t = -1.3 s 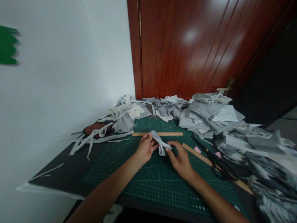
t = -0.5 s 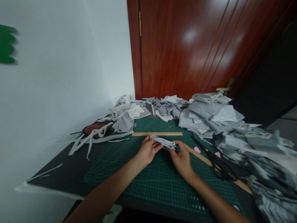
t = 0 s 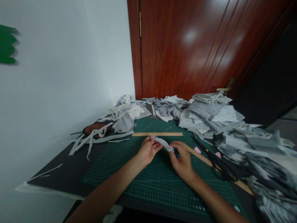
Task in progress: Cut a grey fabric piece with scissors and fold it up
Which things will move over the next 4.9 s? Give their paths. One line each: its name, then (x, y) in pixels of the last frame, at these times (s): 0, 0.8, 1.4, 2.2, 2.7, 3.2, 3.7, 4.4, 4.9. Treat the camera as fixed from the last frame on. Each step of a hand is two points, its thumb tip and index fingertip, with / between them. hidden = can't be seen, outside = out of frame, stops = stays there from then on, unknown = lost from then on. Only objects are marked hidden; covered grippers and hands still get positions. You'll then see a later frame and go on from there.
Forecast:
small grey fabric piece: (163, 143) (167, 144) (170, 155) (167, 155) (161, 150) (163, 149) (163, 143) (163, 143) (165, 141)
left hand: (154, 137)/(154, 138) (159, 135)/(159, 139) (163, 138)/(160, 142) (162, 141)/(160, 144) (155, 136)/(156, 140) (155, 140)/(157, 143) (154, 139)/(154, 141) (155, 143)/(157, 146) (152, 145)/(156, 146)
right hand: (171, 150)/(169, 149) (170, 147)/(167, 144) (174, 142)/(171, 138) (168, 146)/(173, 135) (165, 148)/(169, 137) (168, 150)/(164, 148) (160, 158)/(165, 156) (169, 155)/(168, 156) (157, 158)/(158, 145)

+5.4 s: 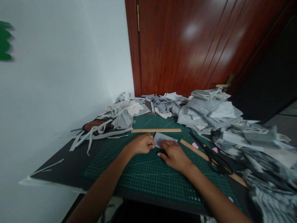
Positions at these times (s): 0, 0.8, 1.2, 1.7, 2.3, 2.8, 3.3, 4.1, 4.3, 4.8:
small grey fabric piece: (163, 139) (157, 142) (160, 146) (160, 145) (160, 145) (159, 145) (159, 147) stops
left hand: (153, 147)/(153, 149) (162, 137)/(173, 140) (168, 143)/(170, 138) (172, 160)/(169, 138) (172, 162)/(168, 137) (173, 169)/(170, 140) (167, 166)/(169, 144) (160, 150)/(164, 152) (161, 153)/(164, 151) (165, 154)/(164, 152)
right hand: (158, 155)/(158, 147) (149, 171)/(148, 153) (168, 145)/(163, 142) (170, 144)/(167, 143) (172, 143)/(168, 142) (174, 141)/(171, 140) (167, 153)/(165, 153) (168, 153)/(165, 156) (168, 151)/(166, 154) (167, 149)/(166, 151)

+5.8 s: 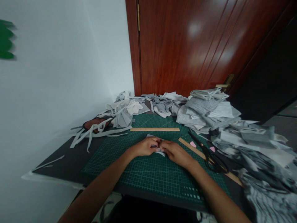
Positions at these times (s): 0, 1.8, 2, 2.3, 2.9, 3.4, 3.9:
right hand: (164, 150)/(160, 153) (169, 149)/(166, 153) (163, 153)/(162, 149) (161, 148)/(160, 148) (161, 151)/(163, 144) (162, 147)/(164, 147) (164, 144)/(166, 147)

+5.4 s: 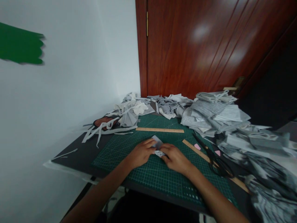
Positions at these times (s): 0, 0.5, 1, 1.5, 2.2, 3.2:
small grey fabric piece: (158, 146) (156, 149) (156, 156) (157, 156) (156, 156) (162, 150)
left hand: (152, 152)/(157, 153) (153, 171)/(157, 154) (155, 168)/(154, 168) (152, 158)/(152, 162) (154, 152)/(152, 150) (166, 149)/(157, 149)
right hand: (162, 156)/(158, 156) (156, 164)/(156, 165) (153, 167)/(154, 167) (159, 157)/(160, 161) (158, 151)/(157, 153) (165, 144)/(163, 138)

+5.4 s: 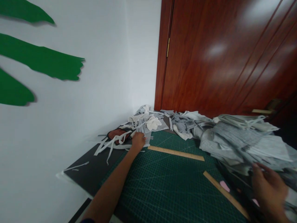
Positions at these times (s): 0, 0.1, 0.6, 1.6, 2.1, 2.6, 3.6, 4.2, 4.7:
bunch of grey fabric offcuts: (144, 133) (144, 133) (164, 147) (166, 149) stops
small white fabric piece: hidden hidden hidden hidden (159, 133) (187, 163) (184, 163) (186, 173) (188, 176)
left hand: (145, 137)/(144, 138) (145, 137)/(145, 138) (164, 140)/(163, 141) (137, 136)/(137, 137) (156, 133)/(153, 129) (179, 159)/(180, 156) (188, 164)/(183, 157) (182, 168)/(188, 162) (184, 179)/(180, 174)
right hand: (250, 161)/(247, 160) (247, 161)/(244, 161) (214, 164)/(212, 163) (190, 173)/(187, 174) (189, 173)/(187, 167) (190, 167)/(191, 169) (191, 169)/(188, 169) (189, 170)/(186, 171) (197, 177)/(191, 177)

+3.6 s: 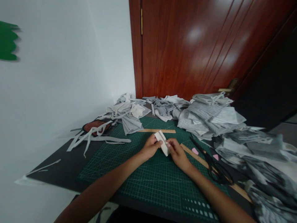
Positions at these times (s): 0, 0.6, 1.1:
small white fabric piece: (162, 142) (164, 149) (167, 152)
left hand: (165, 141)/(162, 137) (161, 146)/(166, 140) (163, 155)/(160, 151)
right hand: (167, 145)/(166, 145) (167, 146)/(164, 148) (174, 151)/(169, 152)

